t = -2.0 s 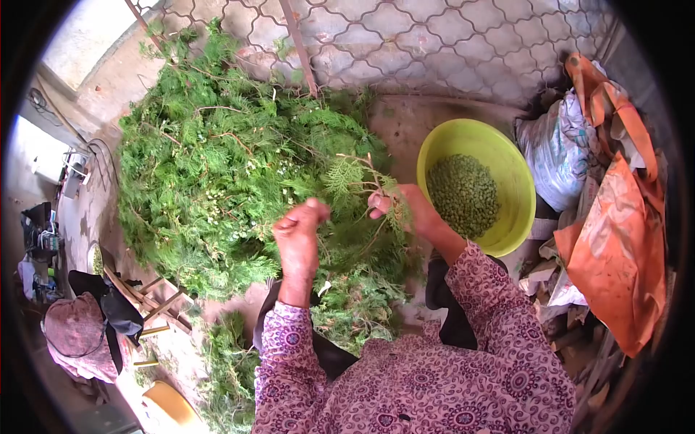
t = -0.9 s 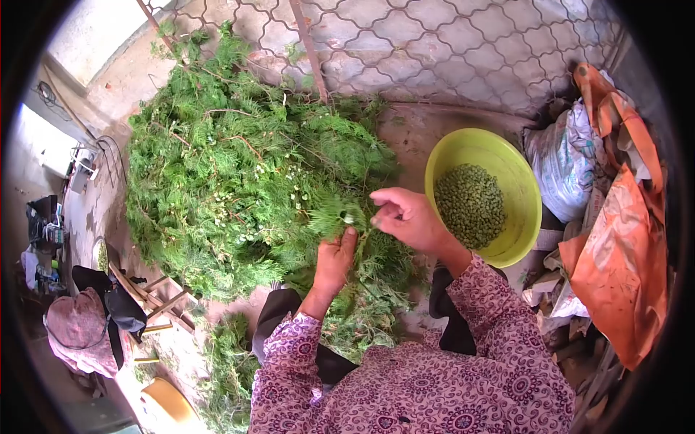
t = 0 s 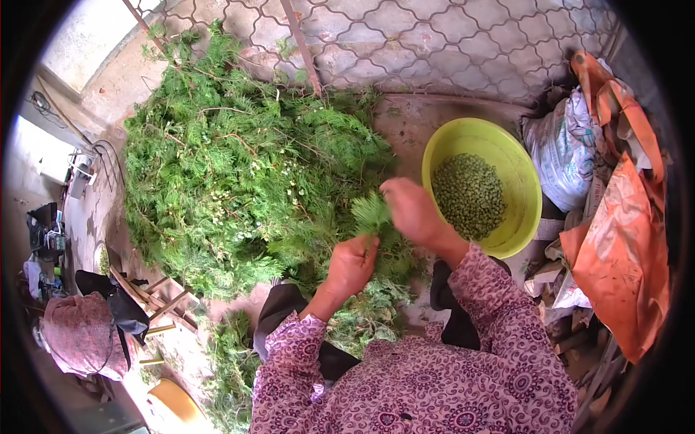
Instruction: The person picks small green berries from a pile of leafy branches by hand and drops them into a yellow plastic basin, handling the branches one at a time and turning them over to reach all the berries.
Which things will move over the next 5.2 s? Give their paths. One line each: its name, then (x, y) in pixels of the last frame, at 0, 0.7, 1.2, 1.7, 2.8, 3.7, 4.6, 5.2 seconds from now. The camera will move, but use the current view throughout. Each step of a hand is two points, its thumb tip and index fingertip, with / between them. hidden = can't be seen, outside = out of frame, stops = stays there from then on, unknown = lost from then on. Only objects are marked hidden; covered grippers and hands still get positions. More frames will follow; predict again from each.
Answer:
small leafy cypress branch: (375, 230) (372, 244) (363, 239) (350, 222) (350, 238) (349, 245) (351, 246) (376, 253)
left hand: (378, 242)/(373, 246) (394, 271)/(400, 256) (401, 277)/(409, 253) (351, 217)/(345, 210) (346, 222)/(340, 210) (358, 234)/(359, 223) (345, 228)/(343, 217) (386, 265)/(385, 261)
right hand: (391, 195)/(389, 189) (386, 199)/(383, 193) (356, 225)/(355, 227) (355, 254)/(352, 249) (366, 218)/(368, 211) (367, 230)/(366, 229) (375, 225)/(365, 222) (456, 163)/(457, 145)

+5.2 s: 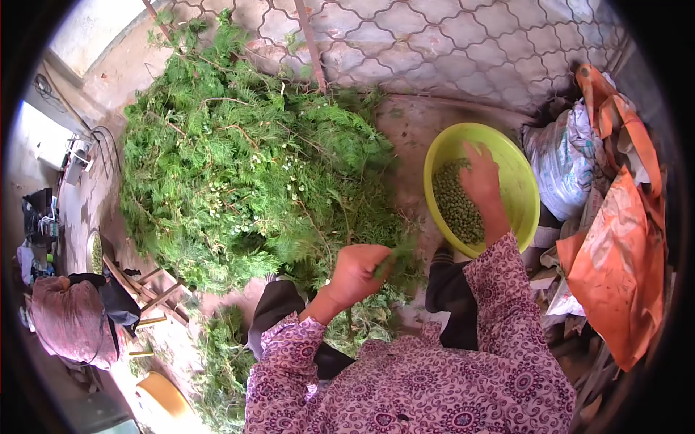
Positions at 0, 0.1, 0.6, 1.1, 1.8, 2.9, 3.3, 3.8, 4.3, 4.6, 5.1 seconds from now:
small leafy cypress branch: (380, 252) (385, 260) (377, 258) (362, 246) (363, 217) (368, 239) (368, 226) (363, 227) (374, 244) (373, 251) (358, 236)
left hand: (389, 264)/(389, 260) (390, 276)/(394, 271) (408, 285)/(411, 278) (402, 289)/(422, 272) (323, 211)/(327, 207) (380, 260)/(389, 262) (353, 225)/(355, 215) (350, 217)/(355, 214) (369, 235)/(373, 234) (376, 253)/(383, 247) (356, 226)/(359, 225)
right hand: (461, 166)/(463, 148) (461, 171)/(467, 147) (354, 238)/(354, 234) (357, 242)/(356, 244) (374, 209)/(369, 209) (375, 222)/(356, 203) (392, 211)/(386, 207) (382, 217)/(380, 208) (382, 229)/(384, 233) (387, 245)/(396, 252) (390, 227)/(383, 230)

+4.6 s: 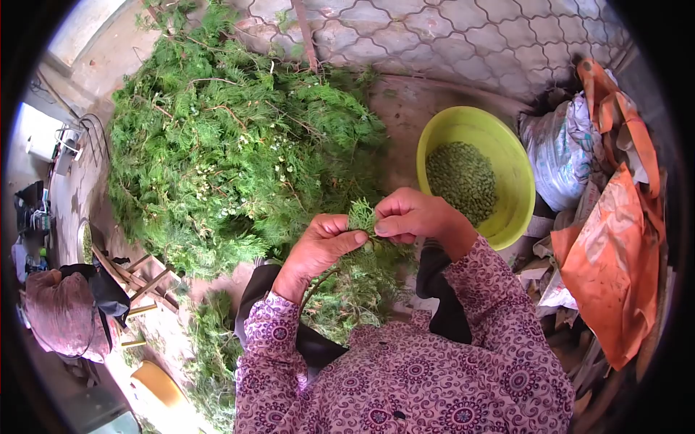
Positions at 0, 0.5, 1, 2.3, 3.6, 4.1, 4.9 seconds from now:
small leafy cypress branch: (363, 237) (347, 220) (355, 216) (324, 220) hidden hidden hidden
large leafy cypress branch with thick bent stem: (301, 232) (301, 232) (301, 232) (301, 232) (301, 232) (298, 226) (243, 263)
left hand: (366, 239)/(373, 232) (344, 210)/(348, 209) (354, 212)/(359, 211) (288, 193)/(293, 204) (221, 223)/(219, 206) (206, 215)/(219, 203) (244, 212)/(243, 198)
right hand: (378, 230)/(387, 238) (381, 212)/(373, 215) (361, 221)/(362, 213) (380, 225)/(370, 191) (342, 255)/(348, 247) (313, 244)/(317, 229) (332, 223)/(332, 216)

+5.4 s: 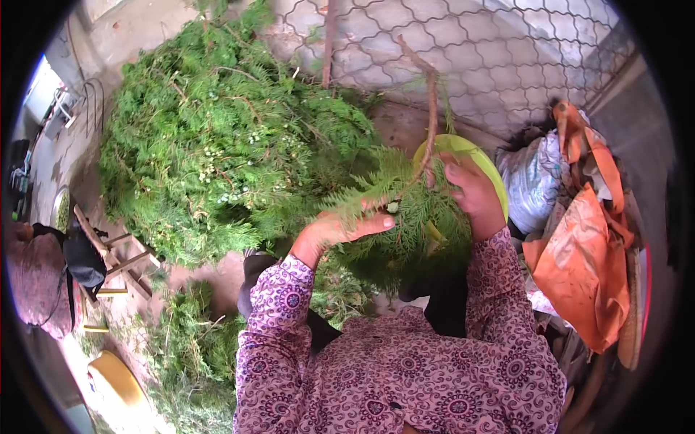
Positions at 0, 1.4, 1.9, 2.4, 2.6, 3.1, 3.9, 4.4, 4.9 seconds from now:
large leafy cypress branch with thick bent stem: (404, 206) (441, 119) (425, 123) (445, 116) (444, 117) (363, 143) (363, 171) (406, 143) (448, 121)
left hand: (392, 224)/(398, 206) (352, 156)/(351, 155) (345, 153)/(340, 154) (333, 147)/(330, 155) (335, 147)/(332, 154) (292, 142)/(299, 137) (301, 132)/(321, 160) (294, 133)/(327, 148) (338, 151)/(359, 159)
right hand: (442, 164)/(428, 161) (439, 158)/(433, 153) (385, 189)/(395, 179) (392, 174)/(390, 177) (396, 171)/(394, 172) (472, 152)/(474, 144) (391, 213)/(380, 177) (383, 215)/(373, 186) (412, 184)/(404, 161)

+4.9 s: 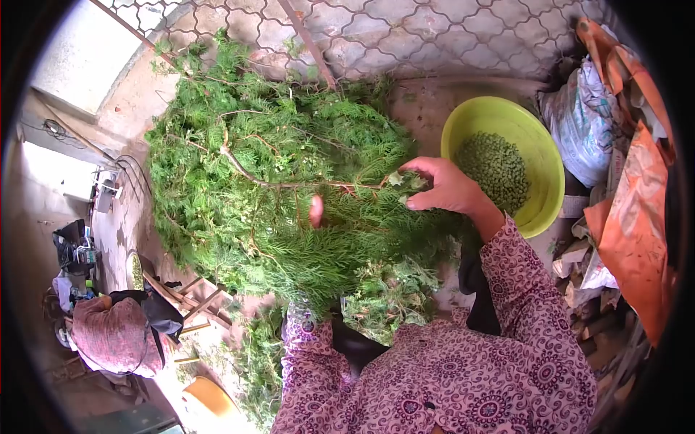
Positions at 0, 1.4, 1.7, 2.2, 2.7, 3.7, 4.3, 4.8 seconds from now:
large leafy cypress branch with thick bent stem: (320, 212) (311, 207) (312, 211) (310, 216) (307, 215) (334, 214) (325, 219) (332, 220)
left hand: (321, 192)/(351, 187) (329, 197)/(338, 191) (332, 197)/(345, 198) (297, 194)/(313, 191) (298, 195)/(321, 195) (363, 202)/(374, 202) (329, 205)/(336, 201) (336, 205)/(345, 201)
right hand: (411, 204)/(400, 174) (361, 256)/(358, 243) (366, 265)/(355, 255) (381, 308)/(377, 306) (372, 215)/(378, 199) (379, 201)/(390, 210) (393, 204)/(390, 200) (381, 237)/(385, 226)

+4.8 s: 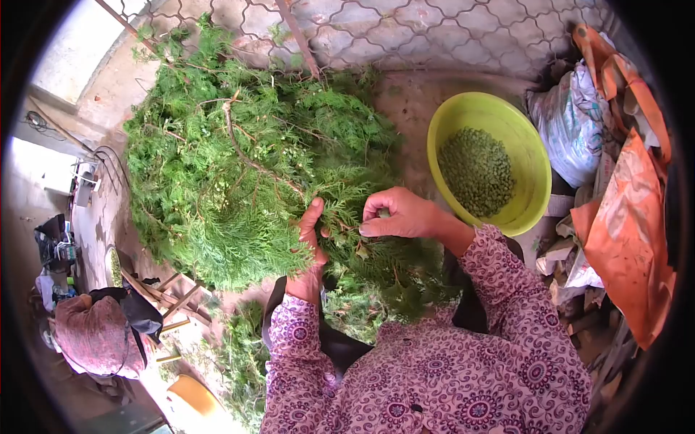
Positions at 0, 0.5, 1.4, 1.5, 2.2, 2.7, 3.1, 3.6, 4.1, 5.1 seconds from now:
large leafy cypress branch with thick bent stem: (315, 217) (314, 217) (312, 214) (297, 211) (292, 207) (300, 203) (303, 204) (302, 207) (300, 209) (273, 212)
left hand: (319, 200)/(329, 197) (317, 198)/(326, 197) (311, 200)/(316, 203) (296, 200)/(303, 201) (294, 192)/(300, 193) (307, 191)/(311, 196) (312, 191)/(318, 195) (310, 192)/(317, 198) (314, 195)/(322, 201) (261, 198)/(267, 198)
right hand: (367, 237)/(371, 225) (365, 249)/(368, 228) (368, 228)/(369, 220) (382, 214)/(381, 212) (391, 204)/(395, 186) (372, 222)/(375, 211) (369, 226)/(369, 213) (370, 221)/(365, 220) (351, 234)/(364, 222) (474, 142)/(481, 127)

